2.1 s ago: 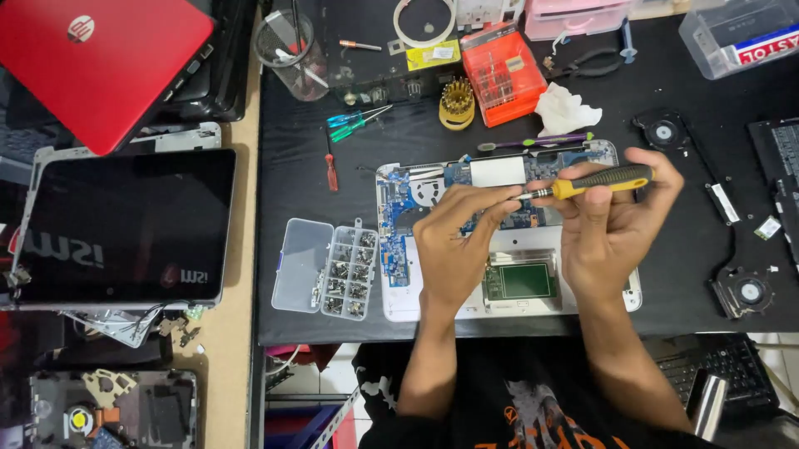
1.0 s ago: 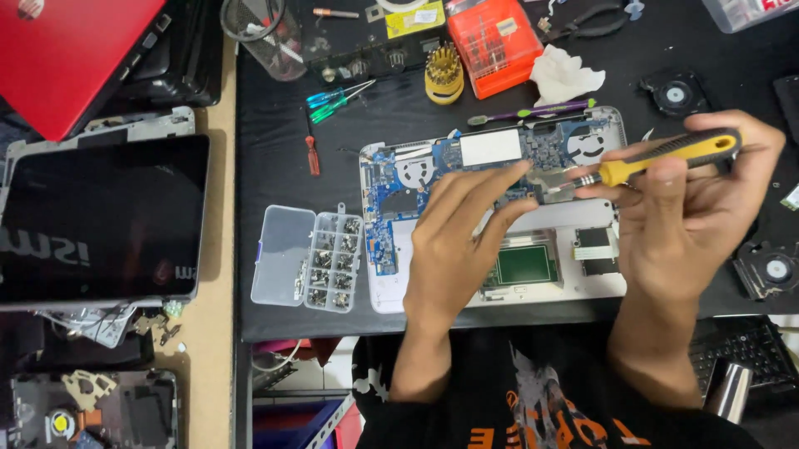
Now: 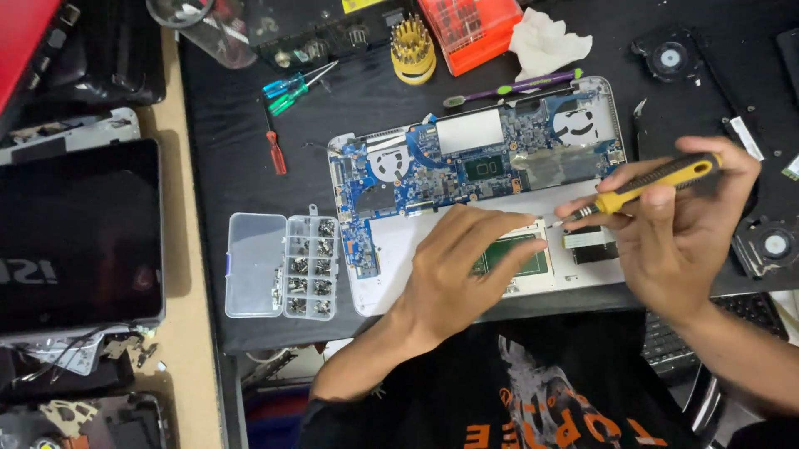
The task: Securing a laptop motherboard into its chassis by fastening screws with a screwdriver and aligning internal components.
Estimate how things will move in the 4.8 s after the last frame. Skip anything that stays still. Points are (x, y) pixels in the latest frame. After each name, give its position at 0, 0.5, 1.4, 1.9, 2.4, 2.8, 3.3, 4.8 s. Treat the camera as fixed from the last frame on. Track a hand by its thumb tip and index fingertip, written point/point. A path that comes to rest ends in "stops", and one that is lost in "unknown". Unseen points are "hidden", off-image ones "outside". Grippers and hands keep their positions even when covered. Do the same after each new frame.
yellow and black screwdriver: (642, 188) (626, 201) (774, 141) (762, 155) (759, 154) (744, 157) (712, 167) (775, 190)
left hand: (543, 250)/(529, 221) (539, 250)/(530, 224) (527, 227)/(538, 193) (585, 186)/(601, 140) (588, 177)/(598, 146) (593, 192)/(598, 161) (560, 201)/(624, 179) (646, 214)/(639, 203)
right hand: (657, 194)/(679, 156) (641, 206)/(655, 173) (768, 147)/outside (750, 152)/(797, 135) (752, 153)/outside (731, 161)/(777, 137) (696, 174)/(747, 148) (790, 194)/outside

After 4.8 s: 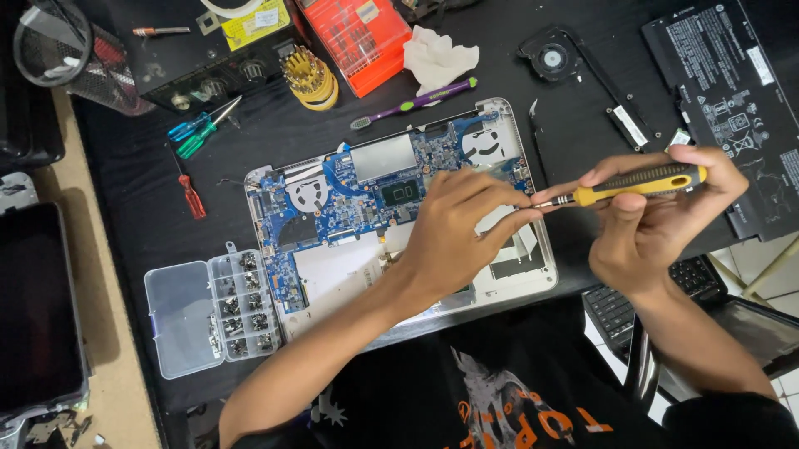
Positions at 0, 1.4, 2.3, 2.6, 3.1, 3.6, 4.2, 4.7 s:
yellow and black screwdriver: (627, 186) (584, 169) (613, 176) (623, 182) (617, 183) (645, 223) (676, 241) (681, 256)
left hand: (537, 217)/(530, 207) (497, 207)/(522, 188) (529, 207)/(529, 192) (534, 205)/(537, 195) (529, 222)/(532, 213) (538, 233)/(545, 220) (557, 238)/(565, 226) (558, 239)/(565, 225)
right hand: (637, 189)/(669, 159) (574, 172)/(607, 143) (610, 177)/(650, 144) (622, 185)/(666, 151) (628, 172)/(573, 186) (650, 239)/(707, 214) (682, 262)/(738, 240) (681, 268)/(736, 265)

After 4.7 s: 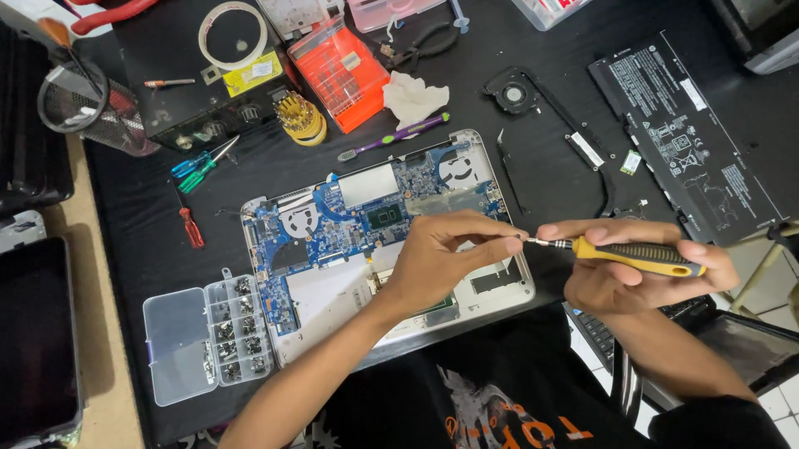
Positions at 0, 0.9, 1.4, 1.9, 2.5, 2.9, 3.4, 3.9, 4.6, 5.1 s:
yellow and black screwdriver: (624, 254) (484, 183) (324, 131) (319, 132) (335, 96) (328, 102) (335, 90) (359, 62) (360, 59) (353, 69)
left hand: (517, 245)/(523, 233) (411, 237)/(413, 224) (280, 193)/(277, 204) (297, 181)/(286, 192) (272, 181)/(268, 192) (285, 166)/(283, 151) (281, 127)/(287, 127) (267, 117)/(287, 110) (279, 111)/(290, 114) (272, 130)/(271, 130)
right hand: (624, 264)/(669, 259) (488, 184)/(498, 150) (314, 124)/(340, 107) (302, 126)/(333, 108) (324, 90)/(350, 73) (316, 92)/(342, 77) (333, 80)/(353, 68) (355, 58)/(374, 47) (355, 53)/(378, 45) (348, 63)/(368, 50)

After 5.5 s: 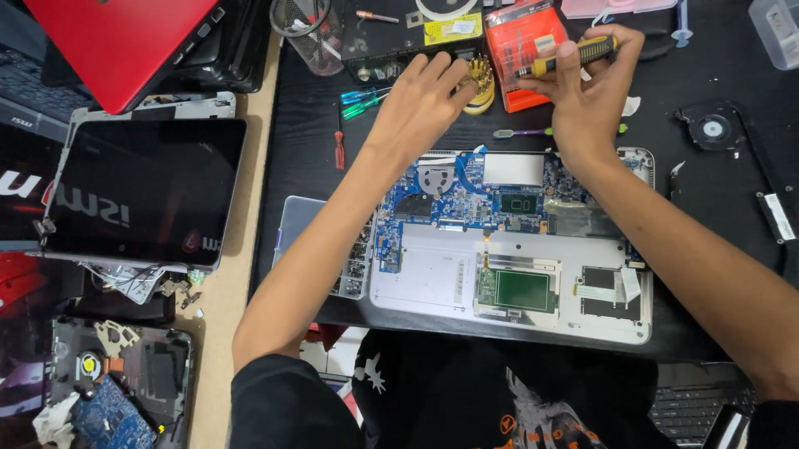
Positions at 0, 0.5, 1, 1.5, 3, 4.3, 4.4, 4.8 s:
yellow and black screwdriver: (569, 57) (565, 62) (556, 68) (519, 63) (514, 95) (469, 108) stops
left hand: (449, 89)/(466, 86) (467, 80)/(468, 81) (476, 84)/(472, 85) (464, 96)/(465, 97) (441, 121)/(442, 118) (413, 149)/(411, 130) stops
right hand: (569, 54)/(587, 44) (567, 54)/(584, 45) (555, 60)/(573, 53) (502, 68)/(498, 53) (553, 57)/(525, 74) (455, 96)/(470, 92) stops

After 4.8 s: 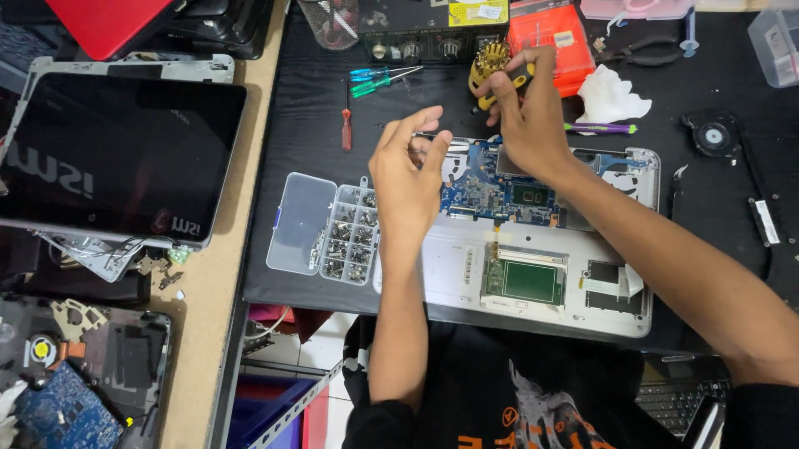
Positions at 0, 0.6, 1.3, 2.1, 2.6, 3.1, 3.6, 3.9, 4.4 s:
yellow and black screwdriver: (504, 90) (506, 85) (637, 137) (793, 305) outside outside outside (796, 307) outside
left hand: (443, 132)/(439, 110) (445, 136)/(441, 112) (537, 160)/(541, 154) (651, 275)/(667, 259) (659, 267)/(677, 261) (664, 269)/(683, 261) (661, 263)/(682, 254) (670, 266)/(682, 252) (608, 262)/(647, 246)
right hand: (496, 73)/(510, 72) (501, 70)/(514, 68) (647, 143)/(668, 114) outside outside outside outside outside outside

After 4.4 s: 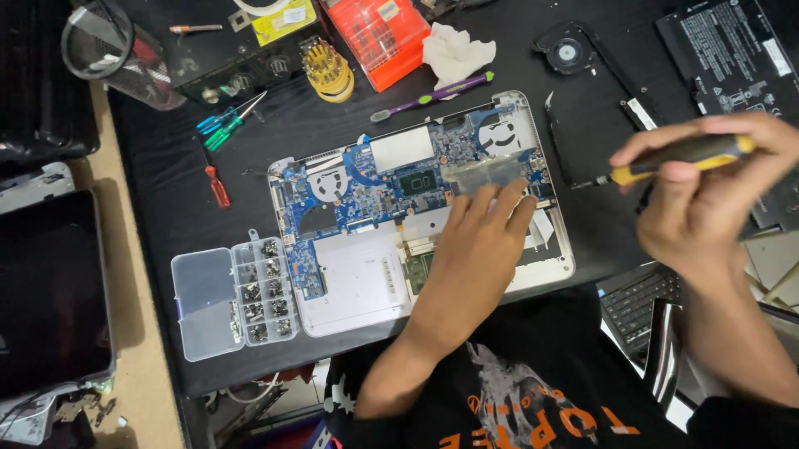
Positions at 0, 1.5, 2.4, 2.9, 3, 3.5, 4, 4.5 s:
yellow and black screwdriver: (674, 158) (574, 165) hidden hidden hidden hidden hidden (560, 167)
left hand: (502, 229)/(528, 200) (508, 220)/(532, 182) stops
right hand: (677, 158)/(706, 137) (559, 182)/(565, 154) (544, 177)/(565, 156) (550, 174)/(575, 157) (566, 177)/(563, 154) (543, 170)/(573, 160) (601, 169)/(566, 159) (637, 166)/(576, 166)

